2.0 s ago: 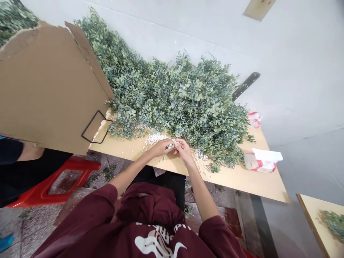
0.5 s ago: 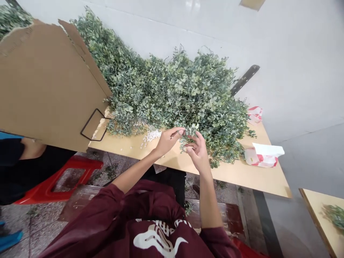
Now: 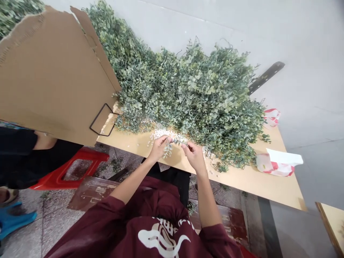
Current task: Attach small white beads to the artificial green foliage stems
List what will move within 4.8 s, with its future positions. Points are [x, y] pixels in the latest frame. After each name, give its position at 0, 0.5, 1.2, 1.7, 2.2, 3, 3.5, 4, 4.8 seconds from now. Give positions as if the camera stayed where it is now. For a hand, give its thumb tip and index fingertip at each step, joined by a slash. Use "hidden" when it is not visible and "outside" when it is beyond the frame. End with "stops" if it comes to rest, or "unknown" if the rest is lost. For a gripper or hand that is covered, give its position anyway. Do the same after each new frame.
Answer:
left hand: [172, 138]/[172, 143] [175, 147]/[176, 139] [168, 139]/[169, 134] [173, 142]/[176, 139] [175, 144]/[176, 142] [175, 146]/[173, 149] stops
right hand: [183, 145]/[186, 152] [182, 144]/[186, 150] [181, 142]/[180, 140] [180, 140]/[181, 141] [179, 145]/[178, 142] [180, 144]/[179, 143] [180, 145]/[181, 147] [179, 144]/[179, 147] [177, 144]/[178, 148]

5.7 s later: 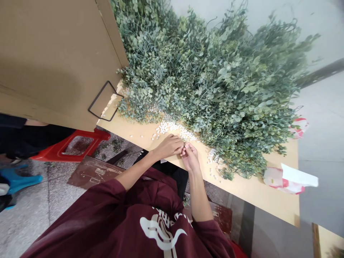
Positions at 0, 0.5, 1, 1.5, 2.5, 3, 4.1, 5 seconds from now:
green artificial foliage sprig: [183, 145] [184, 144] [183, 144] [183, 145] [175, 141] [178, 142] [182, 144] [180, 145]
left hand: [183, 147]/[179, 149] [182, 146]/[179, 149] [182, 146]/[179, 149] [183, 145]/[180, 149] [182, 143]/[175, 145] [183, 145]/[182, 142] [183, 145]/[183, 143] [181, 146]/[181, 146]
right hand: [186, 144]/[185, 148] [186, 143]/[185, 148] [186, 142]/[185, 148] [186, 144]/[186, 143] [192, 147]/[191, 142] [187, 147]/[189, 149] [188, 145]/[188, 142] [186, 145]/[185, 144]

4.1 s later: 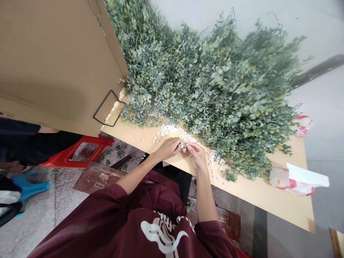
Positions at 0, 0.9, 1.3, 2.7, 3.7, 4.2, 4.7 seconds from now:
green artificial foliage sprig: [182, 145] [180, 147] [180, 148] [181, 148] [170, 136] [173, 139] [175, 142]
left hand: [183, 146]/[183, 145] [181, 148]/[182, 148] [181, 149]/[182, 149] [181, 148]/[183, 148] [175, 137]/[175, 137] [179, 142]/[176, 137] [181, 145]/[178, 143]

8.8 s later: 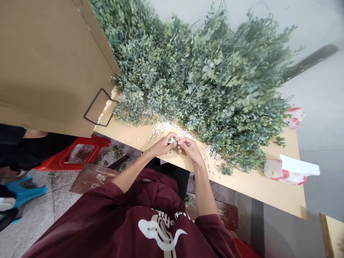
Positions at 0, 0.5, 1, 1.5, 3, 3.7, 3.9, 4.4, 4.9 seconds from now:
green artificial foliage sprig: hidden hidden hidden hidden hidden [196, 124] [197, 158] [181, 156] [167, 145]
left hand: [176, 144]/[178, 139] [176, 143]/[177, 140] [176, 142]/[177, 139] [174, 142]/[177, 138] [205, 122]/[208, 118] [201, 126]/[193, 125] [191, 156]/[184, 155] [179, 160]/[177, 166] [165, 142]/[169, 138]
right hand: [179, 142]/[179, 145] [178, 141]/[179, 144] [178, 141]/[178, 143] [178, 142]/[177, 143] [217, 179]/[214, 178] [210, 177]/[206, 173] [195, 167]/[198, 152] [182, 165]/[183, 157] [178, 157]/[176, 156]

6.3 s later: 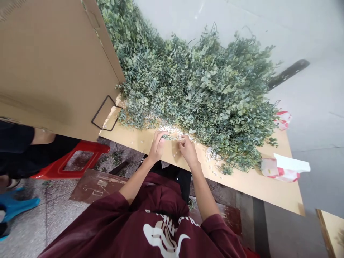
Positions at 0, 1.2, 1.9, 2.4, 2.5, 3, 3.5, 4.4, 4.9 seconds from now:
green artificial foliage sprig: [171, 138] [172, 146] [171, 143] [171, 143] [171, 143] [170, 143] [170, 145] [167, 145] [166, 142]
left hand: [163, 139]/[169, 134] [177, 149]/[177, 145] [174, 145]/[174, 146] [174, 146]/[173, 148] [174, 145]/[174, 148] [174, 145]/[173, 148] [175, 146]/[174, 148] [175, 146]/[173, 146] [173, 144]/[172, 134]
right hand: [180, 142]/[179, 137] [187, 141]/[186, 141] [181, 147]/[181, 145] [178, 146]/[177, 147] [177, 146]/[177, 147] [177, 145]/[177, 146] [176, 145]/[176, 147] [191, 144]/[191, 142] [188, 145]/[188, 146]

